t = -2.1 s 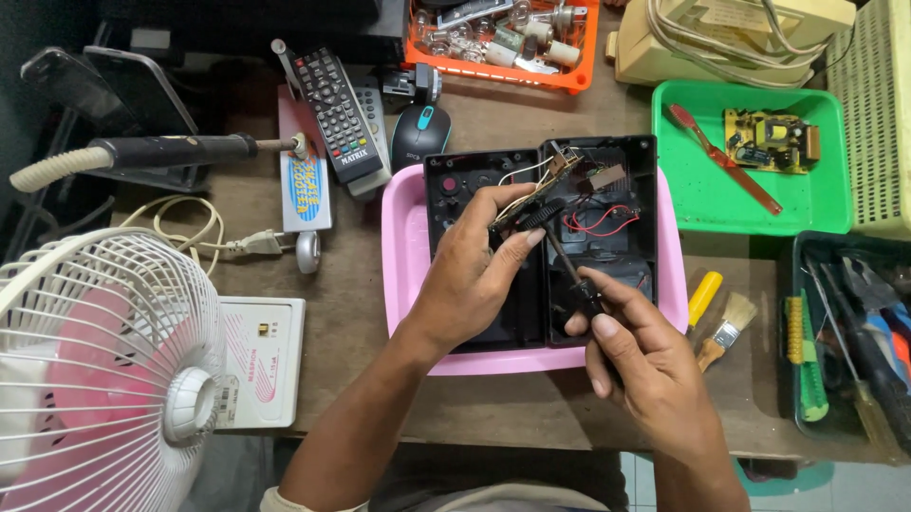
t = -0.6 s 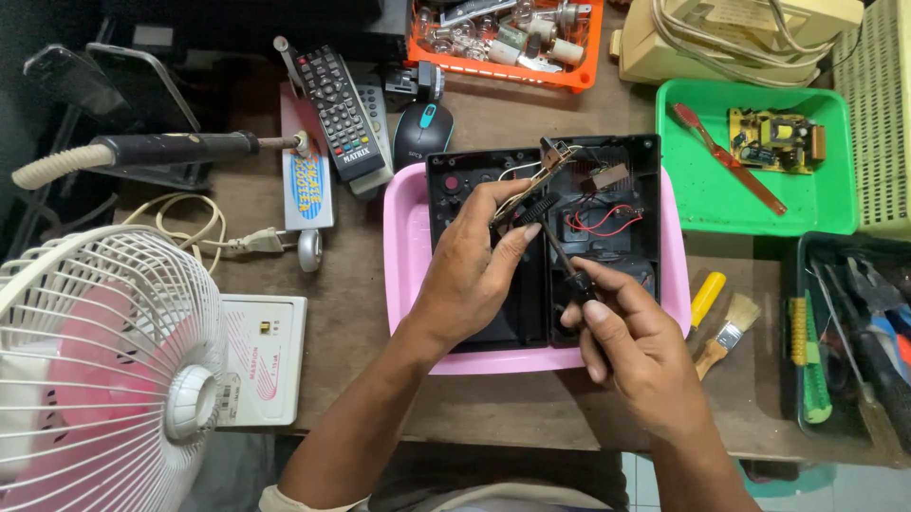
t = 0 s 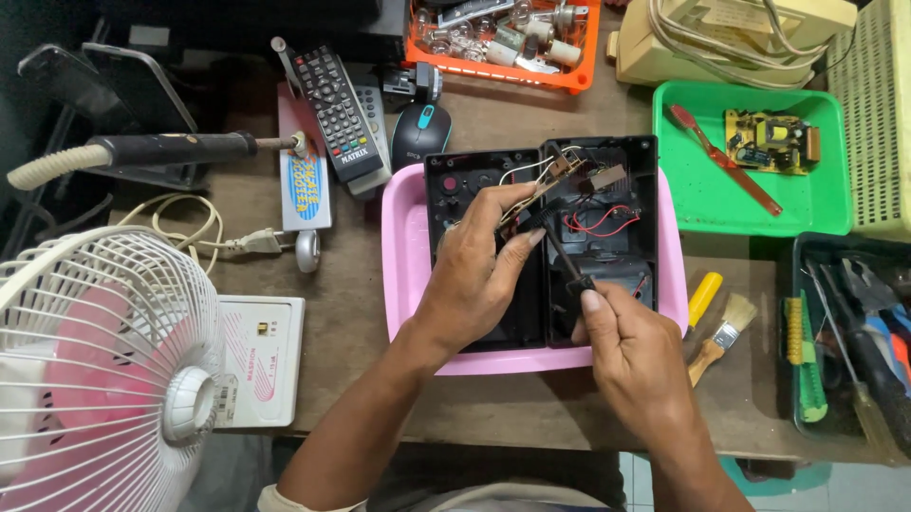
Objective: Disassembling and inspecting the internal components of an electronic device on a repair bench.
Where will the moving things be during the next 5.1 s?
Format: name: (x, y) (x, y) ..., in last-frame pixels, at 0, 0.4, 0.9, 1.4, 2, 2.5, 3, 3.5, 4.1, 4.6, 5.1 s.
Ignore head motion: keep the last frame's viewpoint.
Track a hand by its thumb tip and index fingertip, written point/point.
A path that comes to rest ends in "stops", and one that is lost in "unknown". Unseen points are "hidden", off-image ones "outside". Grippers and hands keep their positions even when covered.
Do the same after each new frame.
green circuit board with black dial wheel: (530, 202) (534, 204) (536, 208) (534, 209) (534, 207) (536, 208) (536, 208) (534, 204) (530, 202) (507, 184) (509, 186)
black-handled screwdriver: (581, 286) (583, 283) (589, 281) (586, 279) (583, 279) (586, 277) (582, 275) (582, 274) (576, 277) (617, 260) (591, 187)
left hand: (535, 233)/(536, 189) (538, 237)/(536, 192) (539, 239)/(538, 192) (538, 239)/(537, 193) (538, 239)/(536, 190) (540, 240)/(537, 191) (540, 241)/(537, 192) (534, 234)/(538, 186) (517, 226)/(532, 189) (491, 200)/(516, 184) (491, 201)/(519, 192)
right hand: (591, 297)/(582, 325) (580, 292)/(592, 287) (597, 286)/(590, 279) (591, 288)/(581, 303) (566, 291)/(592, 284) (583, 283)/(589, 269) (586, 282)/(573, 285) (590, 280)/(572, 299) (578, 283)/(555, 307) (591, 273)/(597, 261) (550, 216)/(564, 199)

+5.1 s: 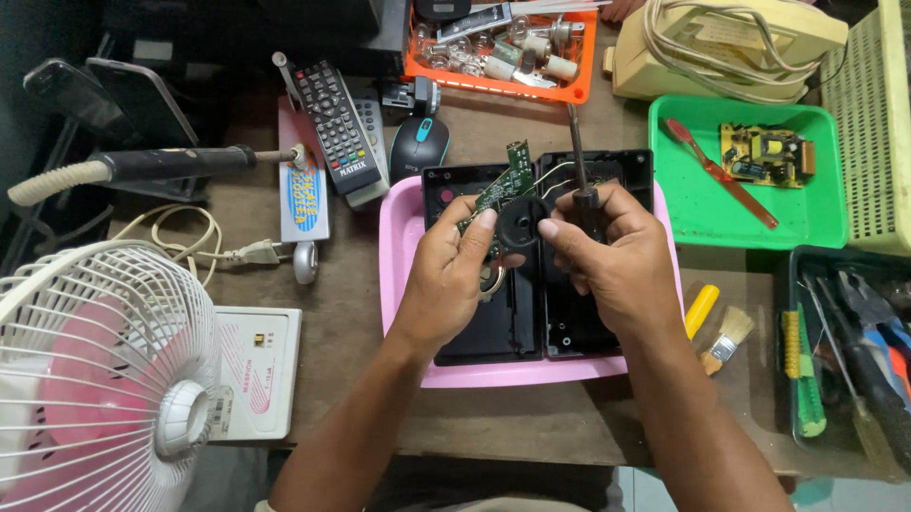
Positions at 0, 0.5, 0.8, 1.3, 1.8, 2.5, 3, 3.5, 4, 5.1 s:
black-handled screwdriver: (587, 199) (575, 204) (626, 248) (599, 263) (582, 250) (570, 246) (574, 248) (554, 238) (549, 239) (725, 304)
left hand: (487, 212)/(515, 203) (484, 211)/(513, 205) (486, 209)/(509, 212) (490, 213)/(510, 216) (489, 213)/(510, 212) (488, 213)/(506, 213) (486, 215)/(505, 212) (485, 214)/(505, 210) (488, 213)/(506, 213) (479, 204)/(496, 203)
right hand: (546, 228)/(560, 210) (552, 231)/(552, 215) (638, 282)/(652, 241) (617, 291)/(620, 264) (595, 269)/(596, 249) (596, 267)/(616, 288) (559, 278)/(625, 267) (612, 250)/(610, 286) (593, 244)/(601, 296) (721, 309)/(733, 290)

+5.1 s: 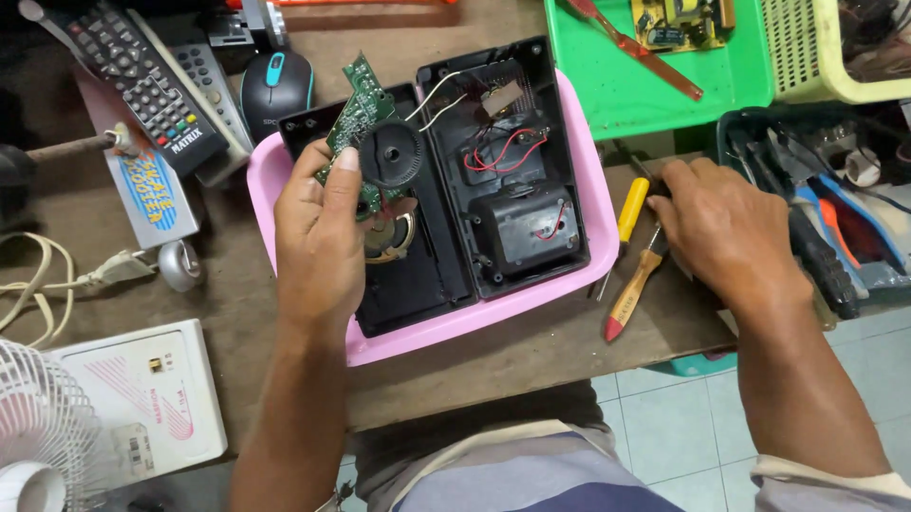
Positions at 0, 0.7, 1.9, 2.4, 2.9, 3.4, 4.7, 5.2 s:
yellow-handled screwdriver: (625, 232) (645, 244) (466, 186) (459, 182) (441, 188) (460, 168) (455, 175) (454, 178)
left hand: (347, 152)/(373, 144) (351, 153)/(378, 147) (351, 155)/(385, 140) (354, 156)/(386, 147) (354, 154)/(386, 146) (355, 156)/(389, 145) (364, 153)/(396, 153) (366, 156)/(398, 157)
right hand: (657, 203)/(667, 179) (680, 245)/(657, 216) (479, 223)/(495, 177) (466, 221)/(483, 168) (455, 233)/(458, 182) (479, 195)/(489, 151) (502, 210)/(465, 184) (489, 223)/(477, 197)

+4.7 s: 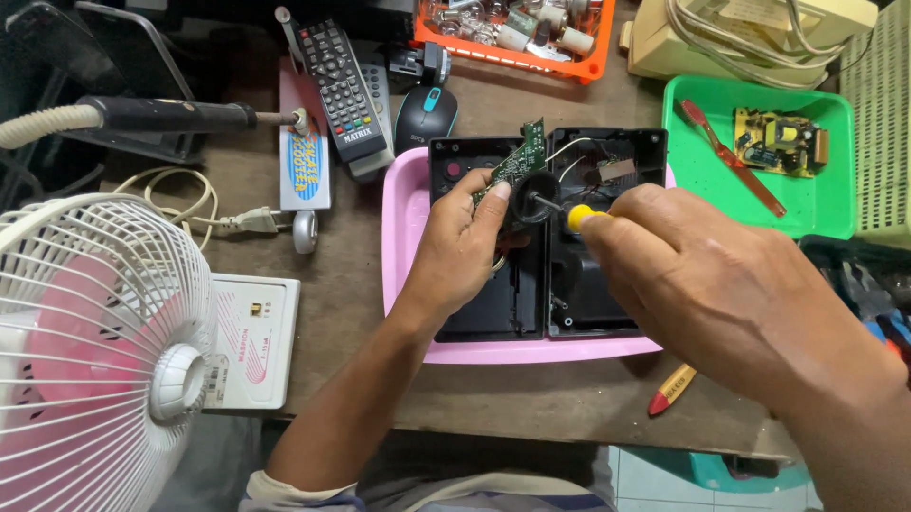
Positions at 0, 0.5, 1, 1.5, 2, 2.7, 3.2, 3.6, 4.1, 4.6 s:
green circuit board with black dial wheel: (518, 171) (520, 174) (512, 171) (529, 183) (536, 186) (538, 187) (544, 194) stops
yellow-handled screwdriver: (582, 219) (580, 221) (596, 225) (606, 260) (597, 267) (599, 261) (612, 272) (600, 258) stops
left hand: (505, 183)/(525, 190) (506, 186)/(527, 194) (502, 190)/(519, 182) (519, 206)/(533, 173) (523, 212)/(535, 179) (524, 211)/(539, 180) (530, 215)/(549, 188) (531, 215)/(548, 183) (537, 221)/(552, 188) (529, 215)/(547, 182)
right hand: (619, 257)/(595, 228) (604, 265)/(600, 241) (619, 269)/(627, 231) (610, 265)/(589, 288) (605, 268)/(567, 258) (600, 256)/(570, 242) (582, 266)/(592, 226) (597, 264)/(572, 257) (606, 260)/(572, 278) (606, 264)/(573, 257)

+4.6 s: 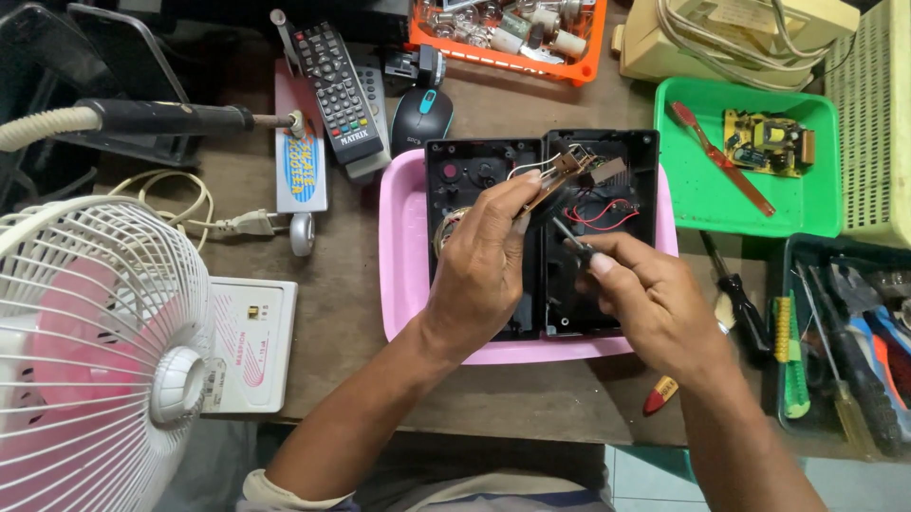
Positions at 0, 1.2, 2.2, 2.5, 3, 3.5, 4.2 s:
green circuit board with black dial wheel: (542, 191) (542, 192) (543, 200) (536, 193) (530, 191) (517, 181) (504, 168)
yellow-handled screwdriver: (592, 259) (592, 257) (601, 274) (598, 268) (593, 232) (588, 230) (609, 259)
left hand: (523, 214)/(540, 181) (526, 219)/(542, 184) (530, 221)/(545, 183) (522, 216)/(537, 182) (518, 210)/(534, 178) (503, 198)/(521, 173) (491, 186)/(516, 177)
right hand: (598, 262)/(566, 255) (596, 256)/(568, 270) (562, 272)/(594, 247) (562, 259)/(582, 235) (535, 224)/(574, 181) (541, 218)/(578, 180) (601, 271)/(612, 233)

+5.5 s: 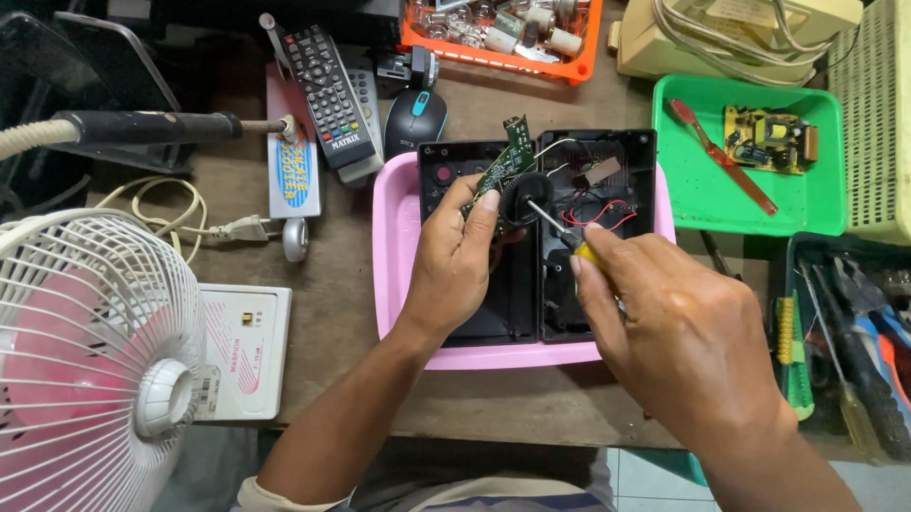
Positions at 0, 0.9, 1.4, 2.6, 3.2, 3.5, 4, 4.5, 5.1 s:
green circuit board with black dial wheel: (505, 172) (504, 171) (509, 173) (511, 175) (520, 184) (527, 188) (533, 194) (532, 193) (523, 180)
yellow-handled screwdriver: (584, 250) (583, 245) (592, 243) (596, 257) (592, 263) (588, 268) (592, 279) (667, 296) (717, 294)
left hand: (493, 194)/(515, 182) (491, 194)/(513, 181) (496, 197)/(518, 185) (498, 201)/(511, 180) (506, 212)/(518, 181) (512, 215)/(527, 183) (521, 218)/(534, 187) (518, 218)/(532, 188) (505, 208)/(513, 182)
right hand: (583, 263)/(587, 234) (582, 259)/(586, 228) (595, 256)/(593, 223) (591, 265)/(598, 236) (601, 264)/(566, 245) (594, 271)/(564, 245) (580, 284)/(577, 240) (644, 299)/(656, 267) (710, 296)/(734, 299)

